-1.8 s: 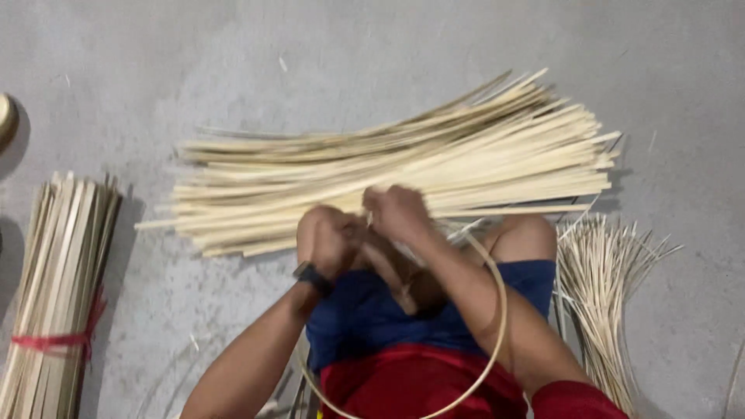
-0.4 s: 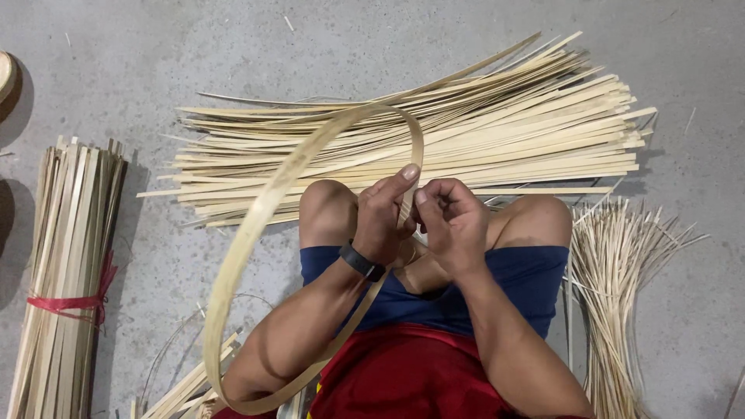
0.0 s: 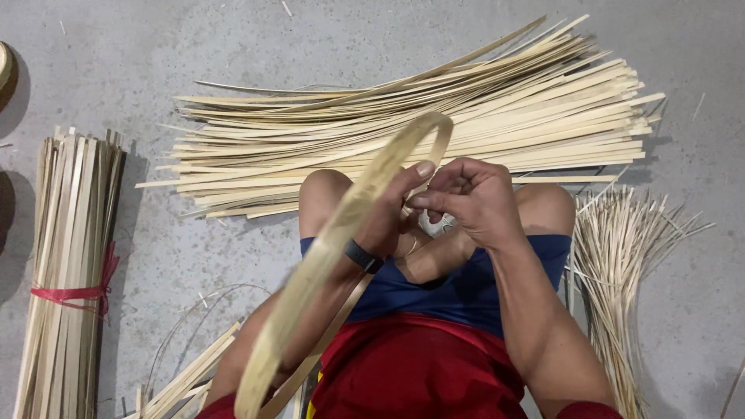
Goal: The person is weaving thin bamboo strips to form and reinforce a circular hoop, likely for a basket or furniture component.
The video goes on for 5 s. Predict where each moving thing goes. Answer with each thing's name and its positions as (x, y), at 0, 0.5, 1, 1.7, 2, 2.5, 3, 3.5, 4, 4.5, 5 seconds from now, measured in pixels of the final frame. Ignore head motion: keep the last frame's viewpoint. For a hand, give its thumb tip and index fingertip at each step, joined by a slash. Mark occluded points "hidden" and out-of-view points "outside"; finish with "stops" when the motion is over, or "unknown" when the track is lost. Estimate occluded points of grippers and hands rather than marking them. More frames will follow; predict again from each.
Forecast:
wide bamboo hoop strip: (320, 256) (456, 277) (412, 251) (458, 281) (473, 328) (471, 363) (472, 331) (446, 287) (459, 326) (459, 310) (440, 285)
thin bamboo binding strip: (410, 207) (418, 213) (425, 218) hidden hidden hidden hidden hidden hidden hidden hidden
left hand: (423, 164)/(426, 180) (356, 120)/(350, 122) (426, 202)/(437, 178) (395, 142)/(390, 157) (382, 151)/(388, 163) (388, 122)/(408, 201) (383, 153)/(391, 186) (335, 140)/(344, 164) (410, 166)/(408, 192) (383, 153)/(385, 184) (343, 135)/(357, 164)
right hand: (421, 195)/(430, 186) (612, 191)/(565, 195) (441, 189)/(432, 216) (437, 124)/(443, 137) (406, 173)/(421, 137) (401, 194)/(438, 180) (497, 127)/(498, 152) (555, 120)/(516, 144) (447, 170)/(469, 151) (503, 152)/(512, 174) (564, 149)/(537, 165)

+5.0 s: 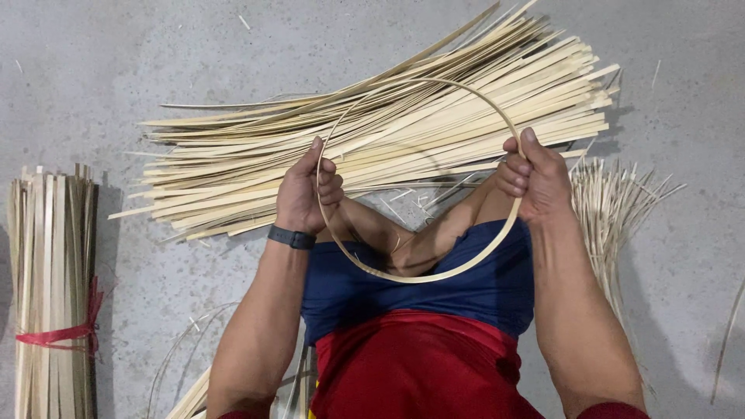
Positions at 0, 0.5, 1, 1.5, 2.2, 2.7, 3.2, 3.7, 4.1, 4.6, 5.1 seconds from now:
wide bamboo hoop strip: (425, 278) (420, 218) (414, 247) (409, 274) (385, 306) hidden hidden hidden hidden hidden hidden
wide bamboo hoop strip: hidden hidden hidden hidden hidden hidden hidden (350, 199) (481, 245) (399, 254) (410, 260)
left hand: (311, 140)/(328, 167) (305, 154)/(331, 172) (294, 159)/(317, 187) (292, 164)/(304, 194) (264, 196)/(283, 216) (332, 177)/(325, 164) (331, 161)/(321, 159) (327, 211)/(322, 205) (199, 276)/(205, 275) (176, 149)/(187, 149) (414, 163)/(398, 181)
right hand: (531, 130)/(507, 148) (533, 125)/(508, 141) (537, 109)/(509, 130) (518, 102)/(507, 133) (419, 141)/(436, 158) (443, 125)/(432, 125) (485, 185)/(471, 190) (639, 160)/(619, 147) outside (580, 114)/(600, 86) (463, 188)/(413, 186)

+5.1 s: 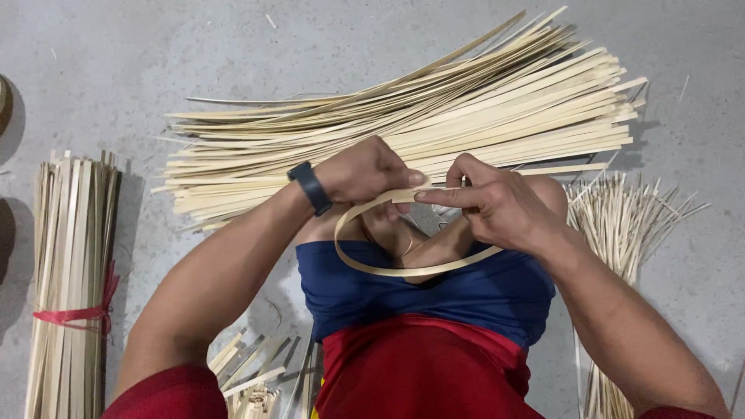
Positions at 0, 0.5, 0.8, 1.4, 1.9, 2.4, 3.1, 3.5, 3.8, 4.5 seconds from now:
wide bamboo hoop strip: (413, 271) (412, 269) (411, 265) (414, 262) (418, 184) (418, 141) (445, 162) (451, 130) (429, 131) (438, 109)
thin bamboo binding strip: hidden hidden hidden hidden hidden (452, 208) (472, 186) (394, 176) (381, 151) (355, 116)
left hand: (421, 176)/(405, 193) (438, 197)/(418, 212) (436, 205)/(433, 224) (398, 230)/(405, 242) (346, 186)/(358, 191) (384, 199)/(394, 204) (401, 211)/(408, 218) (410, 203)/(413, 211) (381, 189)/(389, 196) (401, 206)/(406, 199)
right hand: (468, 203)/(418, 199) (464, 208)/(448, 197) (469, 214)/(462, 215) (546, 187)/(557, 176) (561, 218)/(561, 205) (447, 216)/(446, 208) (396, 173)/(399, 178) (404, 179)/(411, 162) (428, 221)/(422, 234) (415, 205)/(409, 191)

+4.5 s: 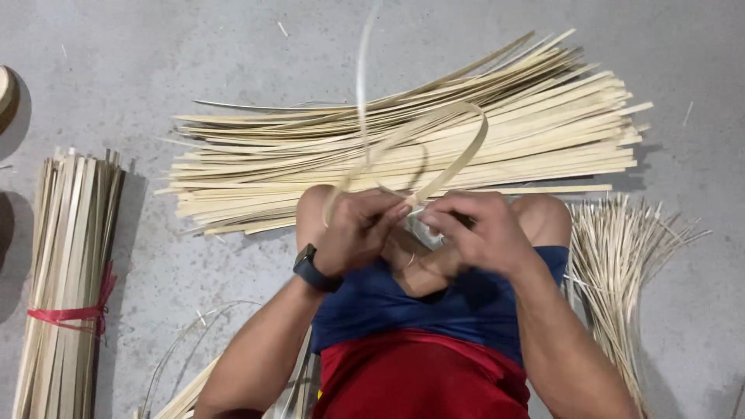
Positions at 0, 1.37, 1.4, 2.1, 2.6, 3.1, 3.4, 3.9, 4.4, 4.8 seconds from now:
wide bamboo hoop strip: (448, 113) (495, 147) (502, 156) (412, 108) (395, 1) (273, 205) (341, 262) (340, 272) (435, 271) (402, 239)
thin bamboo binding strip: (363, 116) (500, 188) (506, 188) (381, 193) (360, 176) (354, 163) (367, 152) (330, 155) (265, 55) (443, 298)
left hand: (406, 210)/(411, 203) (406, 210)/(415, 214) (415, 220)/(425, 224) (367, 190)/(364, 160) (300, 203)/(320, 214) (358, 208)/(365, 205) (375, 208)/(381, 197) (369, 197)/(369, 214) (333, 133)/(330, 136) (400, 182)/(410, 168)
right hand: (421, 210)/(415, 195) (434, 189)/(429, 193) (433, 178)/(427, 182) (386, 191)/(385, 199) (339, 198)/(334, 200) (370, 213)/(364, 211) (403, 178)/(408, 176) (395, 200)/(397, 196) (604, 152)/(570, 152) (417, 186)/(414, 210)

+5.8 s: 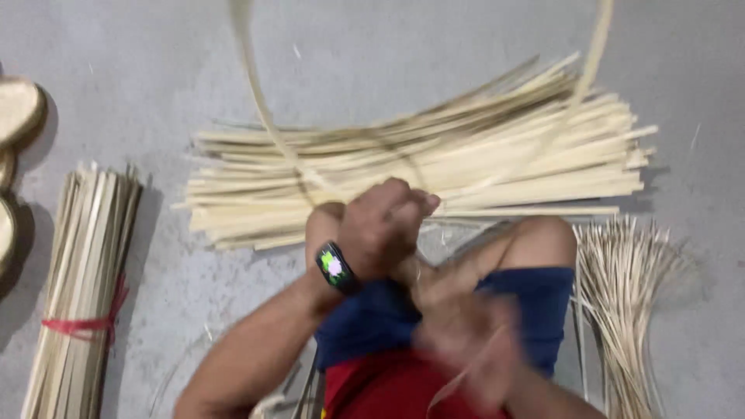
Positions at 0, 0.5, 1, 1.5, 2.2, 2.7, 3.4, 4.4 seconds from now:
wide bamboo hoop strip: (588, 70) (483, 342) (478, 390) (469, 338) (436, 264) (444, 307) (437, 269) hidden
thin bamboo binding strip: (452, 382) (411, 261) (378, 166) hidden hidden (544, 125) (569, 116) (550, 180)
left hand: (421, 196)/(415, 198) (394, 183)/(408, 180) (406, 144)/(409, 213) (402, 153)/(400, 187) (337, 151)/(347, 180) (382, 123)/(364, 154) (334, 111)/(338, 144) (385, 204)/(387, 196)
right hand: (631, 230)/(646, 245) (427, 192)/(449, 144) (419, 207)/(454, 202) (481, 149)/(522, 181) (589, 145)/(535, 165) (571, 146)/(568, 184) (579, 146)/(546, 172) (533, 210)/(517, 218)

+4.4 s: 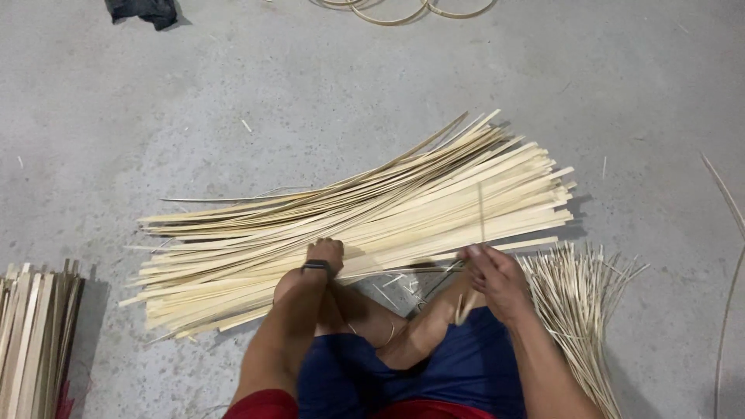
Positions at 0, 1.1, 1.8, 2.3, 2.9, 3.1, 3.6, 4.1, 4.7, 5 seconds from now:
thin bamboo binding strip: (481, 221) hidden (416, 310) (439, 296) (435, 308) (434, 308) (405, 283) (379, 261) (358, 250) (345, 236)
wide bamboo hoop strip: hidden (400, 330) (394, 361) (401, 360) (399, 358) (398, 358) (415, 194) (371, 201) (400, 227) (407, 204)
left hand: (337, 257)/(338, 248) (151, 288)/(142, 287) (391, 273)/(380, 292) (405, 281)/(400, 290) (405, 286)/(410, 303) (400, 290)/(406, 306) (363, 233)/(371, 240) (337, 253)/(347, 257) (363, 273)/(370, 263) (369, 271)/(371, 272)
right hand: (471, 250)/(459, 258) (606, 210)/(617, 188) (431, 295)/(386, 291) (429, 291)/(426, 275) (439, 291)/(420, 295) (435, 294)/(412, 296) (424, 253)/(422, 249) (392, 269)/(396, 269) (372, 253)/(381, 242) (351, 250)/(360, 248)

